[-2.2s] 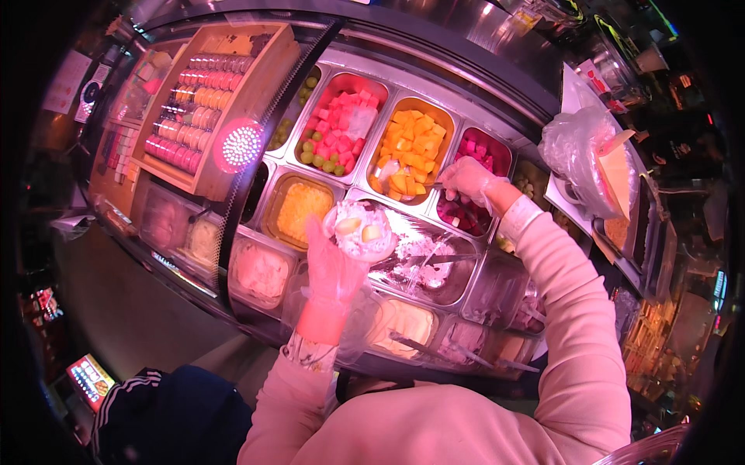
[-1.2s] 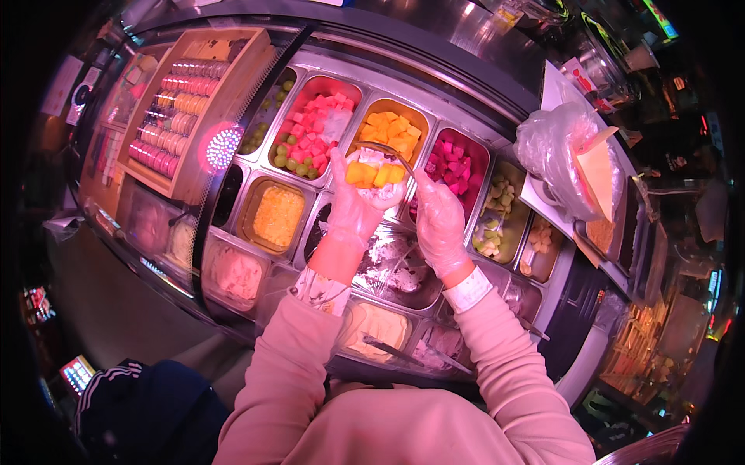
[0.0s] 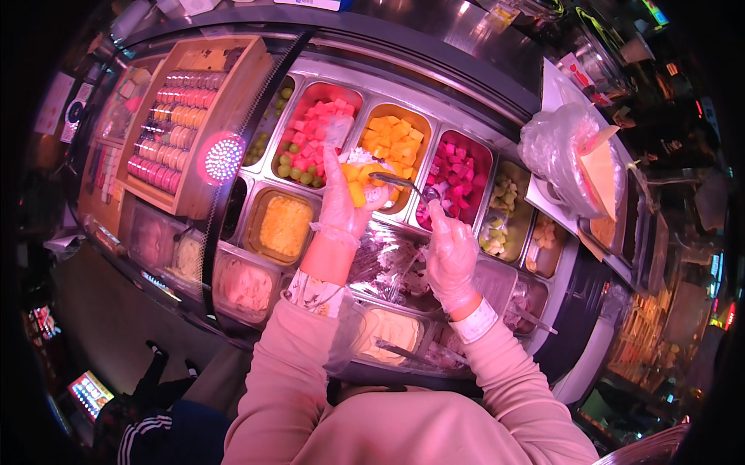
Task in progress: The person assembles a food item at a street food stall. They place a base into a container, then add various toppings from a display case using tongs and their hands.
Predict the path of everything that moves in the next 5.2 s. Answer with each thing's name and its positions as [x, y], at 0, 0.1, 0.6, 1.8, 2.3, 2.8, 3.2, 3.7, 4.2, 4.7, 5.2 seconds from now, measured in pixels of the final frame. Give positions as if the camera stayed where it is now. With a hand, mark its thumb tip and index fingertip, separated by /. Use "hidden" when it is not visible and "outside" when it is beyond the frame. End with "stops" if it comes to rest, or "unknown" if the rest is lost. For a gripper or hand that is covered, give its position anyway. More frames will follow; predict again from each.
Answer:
white mochi wrapper with cream filling: [367, 180] [368, 181] [359, 198] [320, 199] [318, 197] [318, 204] [295, 222] [296, 227] [299, 219] [300, 212] [300, 204]
metal serving spoon: [402, 181] [399, 188] [376, 183] [358, 220] [341, 227] [337, 231] [401, 201] [397, 196] stops
scoop of yellow mango cubes: [361, 180] [364, 181] [357, 199] [319, 196] [316, 194] [318, 200] [299, 223] [299, 231] [301, 219] [302, 212] [302, 206]
handful of red watermelon cubes: hidden hidden hidden hidden hidden hidden hidden hidden [332, 134] [312, 159] [290, 190]
left hand: [326, 148]/[363, 150] [326, 149]/[367, 152] [304, 159]/[364, 162] [262, 184]/[317, 165] [255, 186]/[305, 162] [266, 199]/[310, 177] [238, 216]/[288, 196] [237, 220]/[295, 201] [247, 208]/[296, 192] [262, 190]/[292, 177] [260, 193]/[289, 177]
right hand: [436, 235]/[430, 202] [434, 233]/[427, 201] [418, 227]/[404, 191] [399, 274]/[385, 238] [376, 291]/[365, 250] [372, 296]/[356, 253] [421, 205]/[419, 198] [333, 160]/[329, 161] [338, 156]/[338, 148] [281, 219]/[281, 194] [324, 156]/[325, 154]

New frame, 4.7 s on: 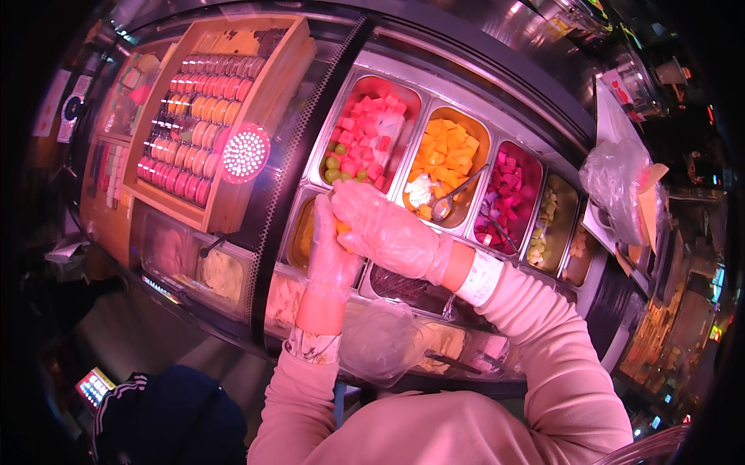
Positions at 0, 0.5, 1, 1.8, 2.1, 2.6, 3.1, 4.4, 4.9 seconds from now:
white mochi wrapper with cream filling: [354, 225] [355, 217] [349, 218] [347, 227] [344, 228] [394, 280] [438, 363] [485, 389] [531, 394]
scoop of yellow mango cubes: [357, 226] [357, 219] [352, 221] [348, 229] [347, 230] [398, 283] [442, 365] [488, 385] [523, 374]
handful of red watermelon cubes: [362, 163] [342, 200] [337, 204] [334, 212] [331, 213] [383, 261] [432, 349] [484, 372] [523, 360]
red watermelon cube: hidden hidden hidden [364, 154] [356, 183] [388, 286] [427, 374] [470, 396] [509, 383]
left hand: [311, 200]/[341, 183] [309, 204]/[338, 184] [300, 208]/[333, 188] [300, 216]/[334, 199] [296, 221]/[332, 199] [353, 261]/[385, 245] [418, 356]/[433, 328] [472, 384]/[480, 356] [515, 371]/[524, 341]
right hand: [343, 239]/[340, 209] [367, 156]/[367, 153] [373, 170]/[365, 159] [373, 168]/[367, 158] [358, 202]/[356, 187] [431, 251]/[426, 239] [460, 325]/[449, 334] [539, 346]/[527, 347] [591, 391]/[578, 378]

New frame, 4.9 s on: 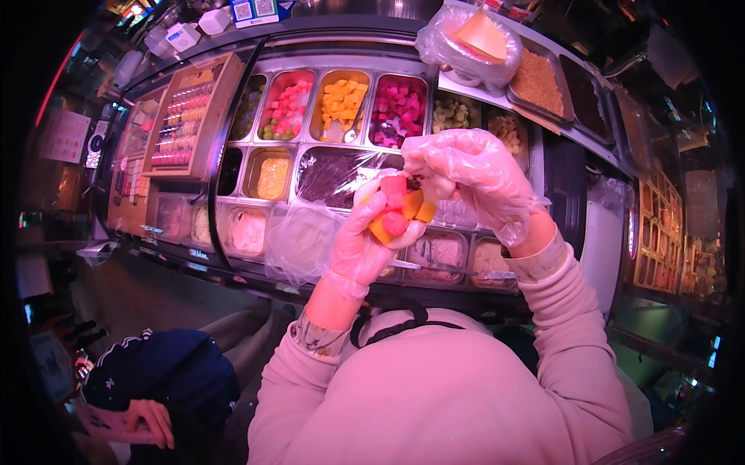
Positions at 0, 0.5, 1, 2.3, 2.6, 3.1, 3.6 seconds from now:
white mochi wrapper with cream filling: [398, 209] [413, 190] [404, 197] [418, 250] [414, 237] [415, 215] [399, 208]
scoop of yellow mango cubes: [407, 212] [386, 195] [376, 196] [400, 239] [396, 232] [395, 212] [378, 206]
handful of red watermelon cubes: [393, 191] hidden hidden [429, 235] [426, 227] [421, 203] hidden
left hand: [378, 195]/[390, 176] [361, 176]/[404, 160] [398, 227]/[405, 168] [410, 265]/[429, 224] [402, 262]/[422, 207] [402, 241]/[419, 196] [393, 236]/[403, 181]
right hand: [430, 157]/[409, 153] [393, 291]/[379, 234] [457, 233]/[462, 208] [411, 225]/[416, 220] [411, 203]/[413, 201] [416, 144]/[409, 146] [431, 285]/[415, 241]

